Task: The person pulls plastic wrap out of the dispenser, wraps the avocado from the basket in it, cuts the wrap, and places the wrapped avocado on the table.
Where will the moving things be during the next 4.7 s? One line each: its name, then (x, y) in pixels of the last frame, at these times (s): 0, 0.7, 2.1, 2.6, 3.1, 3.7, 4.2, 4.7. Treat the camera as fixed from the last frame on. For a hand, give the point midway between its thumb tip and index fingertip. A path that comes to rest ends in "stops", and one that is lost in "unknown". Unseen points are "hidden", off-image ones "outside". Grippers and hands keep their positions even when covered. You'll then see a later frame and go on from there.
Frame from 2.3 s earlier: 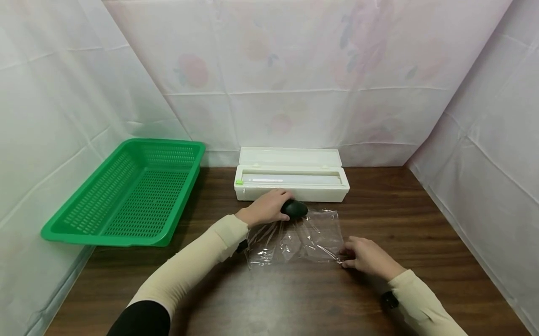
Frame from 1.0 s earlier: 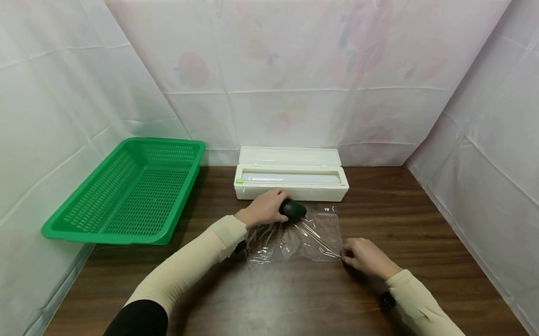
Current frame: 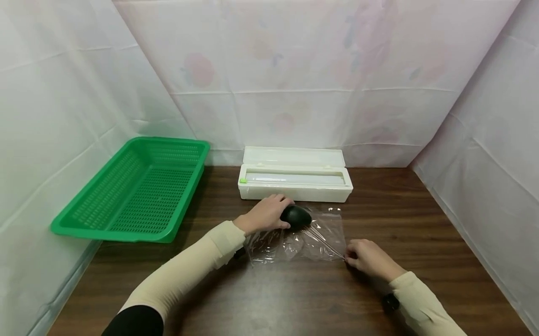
left hand: (285, 216) (285, 209) (288, 213) (289, 214) (273, 226) (247, 266) (243, 258) (240, 253)

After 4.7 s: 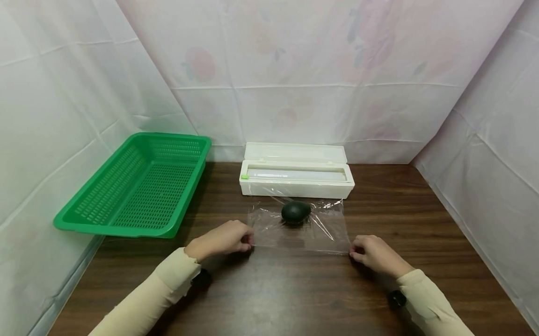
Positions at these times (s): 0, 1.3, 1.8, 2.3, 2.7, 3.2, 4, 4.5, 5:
clear plastic wrap sheet: (299, 225) (298, 212) (297, 209) (298, 207) (296, 206) stops
left hand: (241, 249) (242, 217) (243, 206) (244, 193) (242, 188) stops
right hand: (346, 256) (351, 225) (348, 215) (346, 205) (341, 199) (337, 196) (334, 196) stops

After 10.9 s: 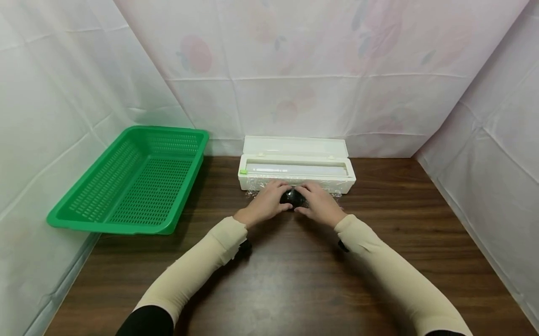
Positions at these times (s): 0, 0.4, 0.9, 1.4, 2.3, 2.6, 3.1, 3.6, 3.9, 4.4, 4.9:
left hand: (286, 196) (283, 194) (282, 193) (282, 194) (280, 194) (279, 193) (266, 185) (243, 175) (237, 174) (235, 174) (233, 174)
right hand: (288, 199) (287, 197) (286, 195) (285, 196) (288, 195) (289, 195) (288, 197) (287, 198) (286, 198) (286, 198) (286, 187)

